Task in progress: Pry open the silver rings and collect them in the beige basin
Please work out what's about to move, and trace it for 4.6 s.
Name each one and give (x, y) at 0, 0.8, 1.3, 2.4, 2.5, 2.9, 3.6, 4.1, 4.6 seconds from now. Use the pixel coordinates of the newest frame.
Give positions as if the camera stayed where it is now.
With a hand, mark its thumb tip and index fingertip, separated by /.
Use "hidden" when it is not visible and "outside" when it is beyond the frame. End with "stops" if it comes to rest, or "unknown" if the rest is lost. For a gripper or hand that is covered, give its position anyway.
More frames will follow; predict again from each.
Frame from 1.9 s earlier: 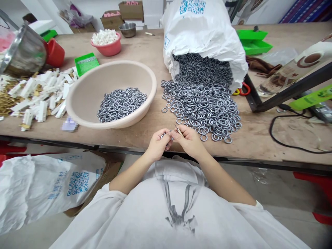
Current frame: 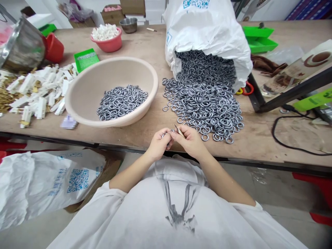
small white-handled blade tool: (179, 131) (181, 131) (177, 136) (175, 139) (179, 128) (181, 135) (201, 132) (195, 136) (206, 134)
bunch of silver rings: (165, 136) (166, 137) (165, 142) (166, 145) (167, 147) (169, 149) (156, 114) hidden hidden
left hand: (175, 132)/(171, 138) (177, 133)/(175, 137) (173, 130)/(168, 137) (175, 136)/(170, 142) (176, 139)/(171, 145) (181, 139)/(177, 143) (164, 104)/(157, 111) (136, 93)/(132, 92) (180, 80)/(175, 74)
right hand: (170, 133)/(173, 138) (170, 135)/(170, 132) (174, 138)/(181, 144) (171, 138)/(181, 145) (177, 131)/(184, 140) (173, 138)/(172, 137) (190, 134)/(189, 128) (189, 137)/(187, 135) (200, 131)/(194, 131)

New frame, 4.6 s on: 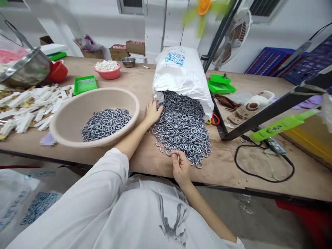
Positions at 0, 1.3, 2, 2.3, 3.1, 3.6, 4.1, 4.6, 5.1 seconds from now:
small white-handled blade tool: (178, 158) (194, 152) (174, 152) (167, 154) (161, 158) (180, 146) (173, 150) (167, 158) (163, 157)
silver ring: hidden hidden (164, 153) (162, 151) (160, 155) (157, 160) hidden hidden hidden
silver ring: hidden hidden hidden hidden hidden hidden (168, 149) (157, 154) (156, 158)
left hand: (162, 109)/(159, 103) (174, 162)/(172, 161) (165, 152)/(163, 154) (163, 150)/(161, 158) (162, 150)/(157, 157) (159, 158)/(155, 165) (155, 150)/(153, 151) (158, 150)/(158, 156) (159, 151)/(158, 160)
right hand: (173, 155)/(169, 155) (189, 147)/(183, 150) (167, 149)/(168, 153) (160, 153)/(164, 156) (156, 160)/(163, 166) (171, 146)/(174, 153) (165, 148)/(167, 153) (155, 158)/(162, 155) (161, 158)/(162, 164)

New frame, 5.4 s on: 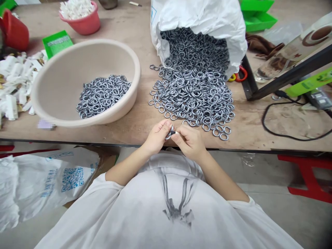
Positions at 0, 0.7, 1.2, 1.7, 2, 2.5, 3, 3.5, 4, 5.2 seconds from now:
small white-handled blade tool: (176, 133) (186, 128) (183, 130) (176, 133) (175, 133) (190, 117) (167, 118) (171, 125) (177, 129) (167, 132)
silver ring: hidden (174, 124) (174, 128) (171, 129) (171, 129) (173, 139) hidden hidden hidden hidden
bunch of silver rings: hidden (166, 126) (168, 135) (166, 135) (166, 136) (166, 144) (145, 130) hidden hidden (160, 136)
left hand: (173, 120)/(170, 131) (168, 116)/(170, 122) (174, 123)/(171, 131) (172, 120)/(170, 131) (173, 121)/(170, 133) (173, 128)/(168, 140) (148, 120)/(149, 123) (161, 120)/(160, 129) (169, 124)/(165, 131) (165, 122)/(163, 134)
right hand: (171, 135)/(177, 142) (174, 127)/(176, 130) (170, 130)/(180, 135) (170, 136)/(180, 143) (168, 136)/(180, 142) (179, 118)/(183, 128) (169, 120)/(170, 118) (167, 126)/(166, 125) (164, 132)/(165, 124) (165, 132)/(172, 140)

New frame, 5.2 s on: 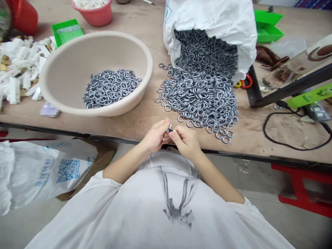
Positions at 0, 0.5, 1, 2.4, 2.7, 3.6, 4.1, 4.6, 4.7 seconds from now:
small white-handled blade tool: (172, 130) (179, 119) (181, 123) (191, 120) (186, 115) (185, 124) (174, 128) (180, 115) (178, 116)
bunch of silver rings: (167, 133) (159, 131) (156, 131) hidden (162, 137) (166, 134) (166, 135) (160, 135) (159, 133)
silver ring: (170, 127) (162, 129) hidden hidden hidden hidden hidden hidden hidden
silver ring: hidden hidden hidden (180, 140) (170, 129) hidden hidden hidden hidden
silver ring: hidden hidden hidden hidden hidden (173, 124) (172, 124) (166, 127) (164, 125)
left hand: (173, 119)/(168, 131) (166, 119)/(167, 123) (167, 118)/(162, 123) (181, 132)/(173, 142) (174, 125)/(174, 125) (176, 121)/(170, 129) (175, 122)/(168, 130) (171, 124)/(168, 131) (168, 123)/(169, 125)
right hand: (172, 129)/(176, 139) (180, 122)/(181, 121) (179, 126)/(179, 127) (186, 121)/(187, 131) (183, 118)/(186, 115) (174, 124)/(178, 129) (169, 131)/(175, 138) (177, 117)/(181, 118) (177, 118)/(180, 118)

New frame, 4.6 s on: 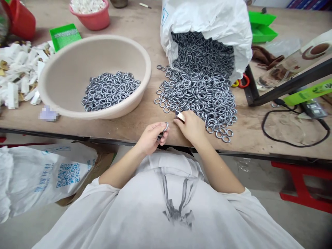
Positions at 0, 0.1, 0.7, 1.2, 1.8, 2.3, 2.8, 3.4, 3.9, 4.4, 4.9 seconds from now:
small white-handled blade tool: (179, 116) (177, 116) (182, 123) (181, 125) (178, 130) (183, 115) (189, 120) (185, 124) (183, 125) (177, 128) (201, 120)
bunch of silver rings: (160, 136) (159, 133) (169, 137) (169, 140) (169, 136) (165, 137) (169, 134) (172, 136) (169, 134) (168, 134) hidden
silver ring: hidden hidden (177, 126) (174, 127) (173, 126) (171, 129) hidden hidden hidden hidden hidden
silver ring: hidden hidden hidden hidden hidden hidden (179, 119) (178, 127) (174, 125) (174, 125) hidden
left hand: (171, 125)/(167, 132) (168, 123)/(168, 126) (176, 120)/(172, 130) (177, 122)/(173, 132) (175, 120)/(171, 130) (174, 124)/(174, 127) (177, 123)/(172, 125) (181, 126)/(176, 134) (176, 121)/(172, 131) (179, 125)/(172, 134) unknown
right hand: (176, 117)/(180, 118) (177, 119)/(179, 118) (174, 121)/(175, 128) (174, 124)/(173, 125) (172, 133)/(182, 140) (182, 118)/(184, 117) (180, 117)/(182, 127) (180, 122)/(177, 123) (180, 126)/(179, 132) (176, 127)/(183, 137) (196, 119)/(195, 128)

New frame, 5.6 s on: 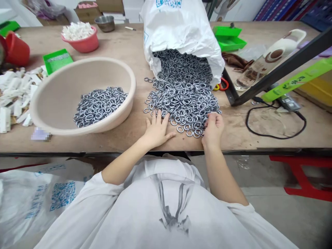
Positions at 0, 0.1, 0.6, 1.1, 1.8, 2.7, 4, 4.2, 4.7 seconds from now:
small white-handled blade tool: (215, 118) (209, 115) (211, 117) (183, 130) (173, 134) (184, 134) (174, 136) stops
silver ring: hidden hidden (175, 130) (170, 130) (166, 133) (165, 132) hidden hidden hidden
left hand: (175, 133)/(168, 114) (177, 135)/(170, 115) (175, 132)/(174, 133) (176, 133)/(172, 131) (167, 126)/(164, 138) (167, 128)/(169, 129) (170, 129)/(166, 139) (171, 130)/(166, 140) (172, 132)/(167, 141)
right hand: (215, 111)/(208, 117) (209, 109)/(202, 115) (205, 113)/(203, 120) (172, 129)/(169, 130) (172, 136)/(173, 143) (177, 136)/(184, 138) (173, 142)/(174, 146) (173, 140)/(174, 145) (172, 140)/(177, 147)

